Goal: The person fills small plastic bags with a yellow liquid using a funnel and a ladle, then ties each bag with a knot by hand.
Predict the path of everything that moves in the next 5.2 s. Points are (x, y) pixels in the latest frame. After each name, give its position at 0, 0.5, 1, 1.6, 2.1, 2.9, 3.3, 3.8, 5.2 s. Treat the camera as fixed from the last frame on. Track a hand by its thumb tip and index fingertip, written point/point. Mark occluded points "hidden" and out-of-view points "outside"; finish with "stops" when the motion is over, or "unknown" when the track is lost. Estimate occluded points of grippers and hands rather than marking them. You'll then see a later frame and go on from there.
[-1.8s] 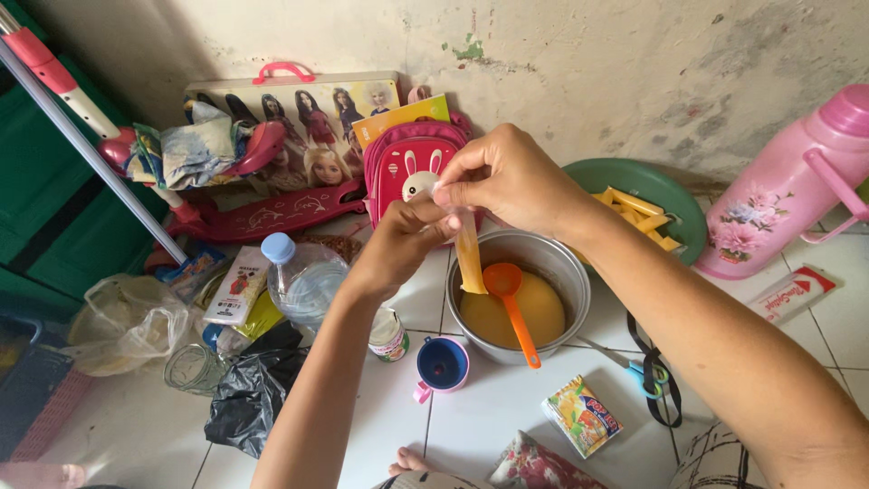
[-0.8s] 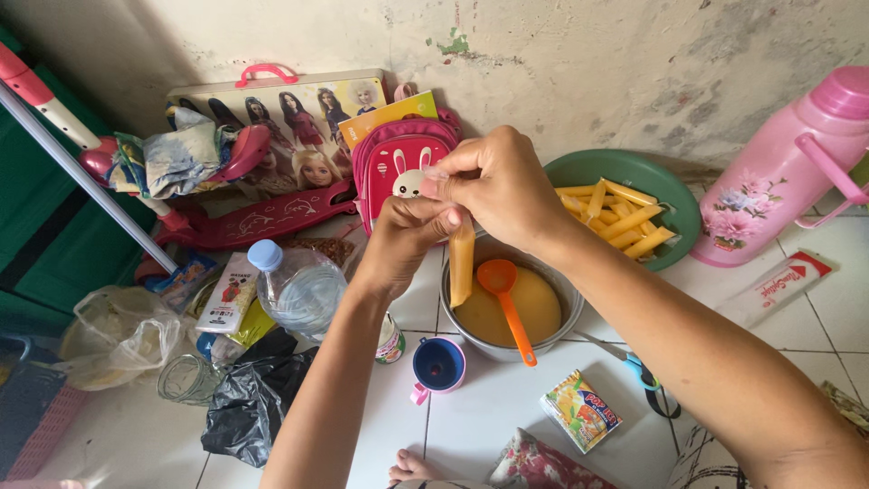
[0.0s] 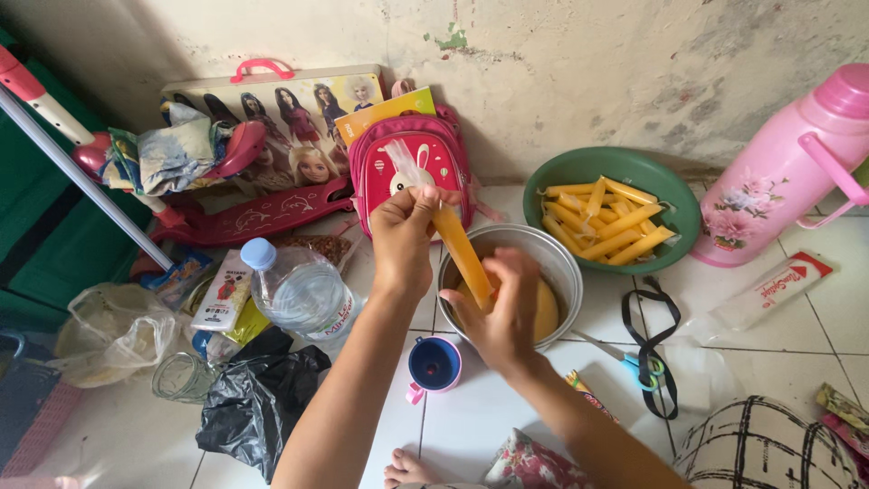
small plastic bag of yellow liquid: (462, 254) (463, 275) (464, 266) (462, 300) (458, 307) (471, 354) (486, 365) (472, 369) (494, 389)
left hand: (432, 187)/(447, 198) (433, 203)/(442, 211) (424, 200)/(436, 209) (486, 247)/(491, 256) (502, 281)/(501, 281) (488, 294)/(493, 291) (506, 364)/(507, 348) (476, 363)/(479, 360) (509, 381)/(505, 376)
right hand: (450, 280)/(487, 257) (477, 318)/(472, 308) (472, 300)/(492, 283) (499, 224)/(476, 208) (547, 253)/(544, 254) (503, 293)/(499, 299) (509, 344)/(507, 361) (502, 372)/(502, 354) (508, 377)/(520, 378)

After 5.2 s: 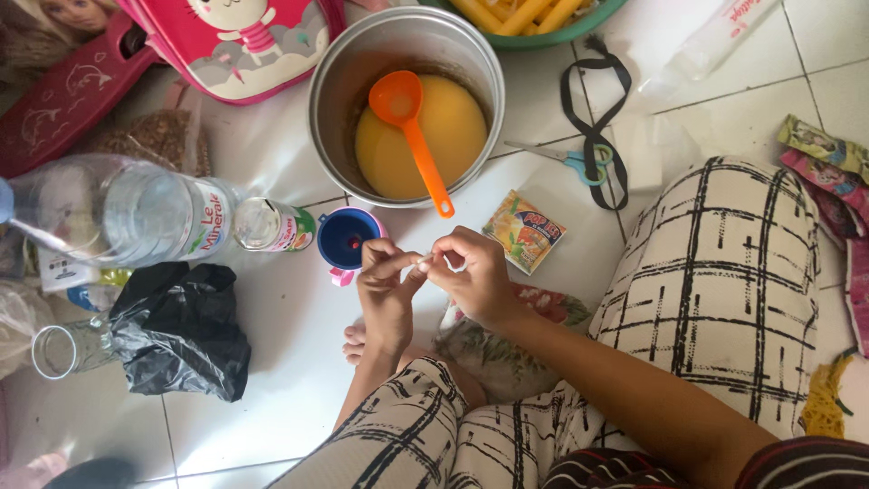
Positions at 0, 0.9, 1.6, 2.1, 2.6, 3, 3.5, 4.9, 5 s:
small plastic bag of yellow liquid: (428, 265) (437, 277) (438, 277) (445, 282) (454, 277) (506, 141) outside hidden hidden
left hand: (430, 266)/(425, 261) (427, 269)/(424, 259) (437, 279)/(433, 266) (446, 289)/(447, 273) (462, 297)/(466, 276) (447, 218)/(450, 166) (460, 219)/(469, 191) (415, 149)/(461, 148) (422, 159)/(459, 151)
right hand: (425, 265)/(440, 262) (435, 266)/(434, 266) (435, 269)/(432, 264) (451, 278)/(466, 279) (455, 283)/(472, 299) (535, 60)/(534, 95) (726, 41)/(722, 56) (507, 301)/(507, 293) (503, 313)/(502, 304)

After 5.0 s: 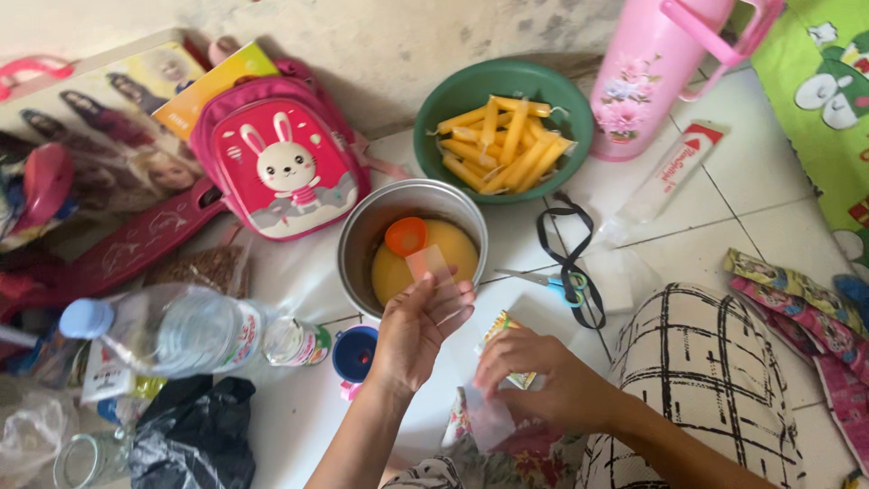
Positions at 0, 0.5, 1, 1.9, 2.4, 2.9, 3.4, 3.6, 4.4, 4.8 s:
small plastic bag for yellow liquid: (458, 340) (406, 365) (291, 441) (302, 417) (316, 427) (350, 377) (394, 340) (398, 333) hidden hidden
blue funnel: (356, 353) (349, 355) (343, 357) (257, 347) (287, 357) (332, 303) (358, 261) (357, 254) (390, 241) (412, 241)
orange ladle: (410, 247) (410, 247) (410, 247) (410, 247) (410, 247) (410, 247) (432, 242) (432, 235) (475, 286) (488, 249)
metal pot: (413, 250) (413, 250) (413, 250) (413, 250) (413, 250) (413, 250) (413, 250) (413, 250) (447, 251) (456, 253)
left hand: (426, 275)/(455, 269) (390, 332)/(393, 325) (263, 401)/(259, 390) (300, 393)/(296, 380) (317, 395)/(311, 370) (348, 334)/(350, 329) (371, 285)/(363, 284) (372, 280)/(362, 276) (392, 268)/(383, 257) (405, 270)/(397, 254)
right hand: (493, 403)/(491, 394) (479, 356)/(458, 333) (367, 380)/(366, 373) (301, 361)/(301, 352) (310, 380)/(306, 369) (407, 337)/(426, 289) (428, 235)/(435, 224) (435, 257)/(430, 234) (501, 289)/(492, 277) (511, 287)/(494, 268)

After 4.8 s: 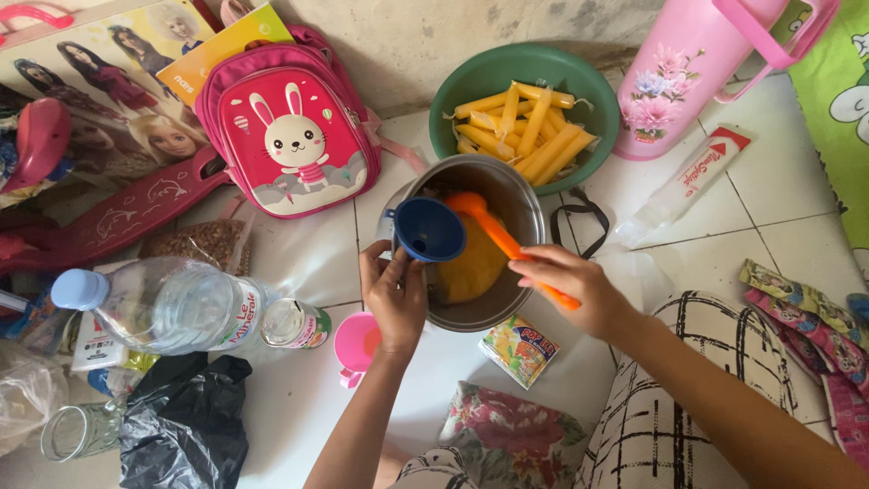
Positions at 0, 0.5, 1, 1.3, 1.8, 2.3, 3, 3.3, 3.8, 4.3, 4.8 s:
small plastic bag for yellow liquid: hidden hidden (406, 316) (395, 316) (375, 316) (338, 309) (299, 295) (299, 297) (288, 303) (246, 323) (256, 405)
blue funnel: (428, 230) (414, 219) (354, 223) (350, 230) (332, 223) (290, 247) (247, 246) (243, 244) (226, 233) (137, 256) (200, 392)
orange ladle: (505, 242) (511, 276) (503, 254) (505, 224) (439, 174) (309, 252) (232, 287) (218, 300) (380, 205) (366, 350) (366, 350)
metal pot: (468, 243) (464, 240) (425, 250) stops
left hand: (417, 259)/(410, 242) (410, 248)/(399, 239) (368, 246)/(360, 243) (362, 252)/(345, 247) (351, 251)/(342, 245) (318, 264)/(315, 255) (282, 258)/(281, 250) (278, 258)/(277, 251) (261, 265)/(262, 249) (196, 289)/(200, 276) (247, 383)/(246, 379)
right hand: (530, 286)/(514, 264) (548, 273)/(536, 265) (554, 243)/(546, 241) (564, 203)/(559, 202) (525, 123)/(520, 124) (391, 224)/(380, 205) (330, 258)/(318, 233) (331, 283)/(314, 250) (513, 145)/(523, 143) (531, 253)/(575, 235) outside/(73, 373)

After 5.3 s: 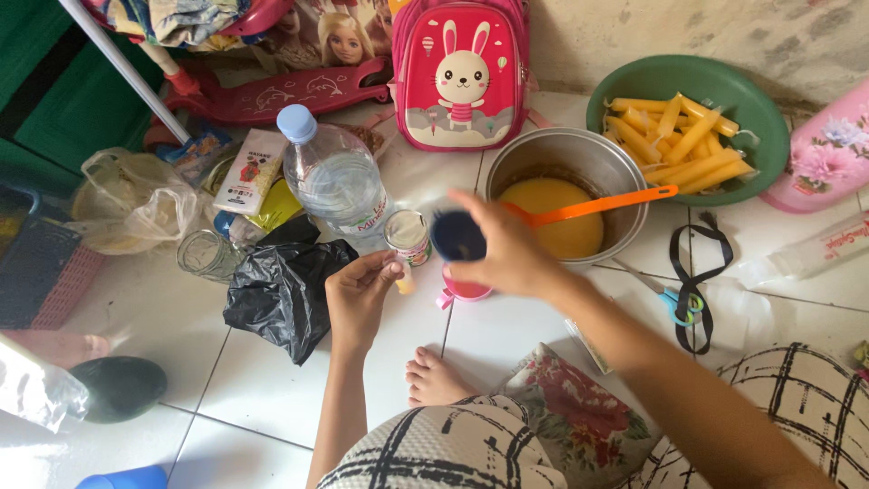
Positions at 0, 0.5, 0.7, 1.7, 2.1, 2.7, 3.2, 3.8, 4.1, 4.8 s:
small plastic bag for yellow liquid: (403, 278) (428, 245) (467, 205) (521, 169) (540, 170) (564, 178) (560, 175) (554, 189) (548, 201) (560, 259)
blue funnel: (458, 238) (463, 278) stops
left hand: (398, 266)/(395, 254) (419, 204)/(426, 192) (453, 157)/(457, 138) (532, 125)/(533, 110) (530, 121)/(540, 120) (564, 99)/(575, 113) (531, 93)/(545, 103) (522, 105)/(532, 118) (530, 115)/(542, 123) (598, 218)/(596, 230)
right hand: (449, 274)/(452, 191) (452, 243)/(444, 199) (471, 165)/(465, 152) (511, 96)/(510, 85) (516, 63)/(511, 65) (577, 52)/(588, 8) (565, 216)/(587, 207) (563, 240)/(601, 225) (563, 245)/(558, 230) (678, 194)/(660, 183)

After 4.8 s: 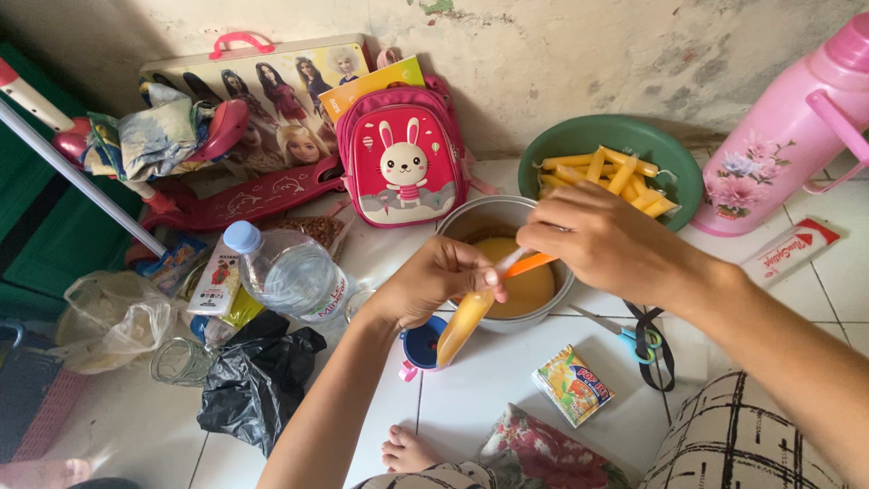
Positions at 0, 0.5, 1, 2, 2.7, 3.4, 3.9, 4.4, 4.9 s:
small plastic bag for yellow liquid: (466, 321) (508, 259) (517, 343) (506, 361) (511, 358) (510, 370) (509, 371) (516, 375) (520, 370)
left hand: (495, 278)/(500, 288) (509, 256)/(508, 249) (510, 308)/(509, 301) (501, 345)/(508, 349) (505, 352)/(513, 350) (516, 372)/(516, 367) (499, 358)/(506, 365) (509, 370)/(515, 362) (516, 372)/(520, 364)
right hand: (546, 251)/(531, 243) (550, 261)/(540, 271) (524, 301)/(520, 312) (511, 360)/(515, 344) (517, 354)/(521, 340) (515, 366)/(522, 372) (517, 361)/(517, 350) (529, 374)/(520, 362) (531, 382)/(526, 357)

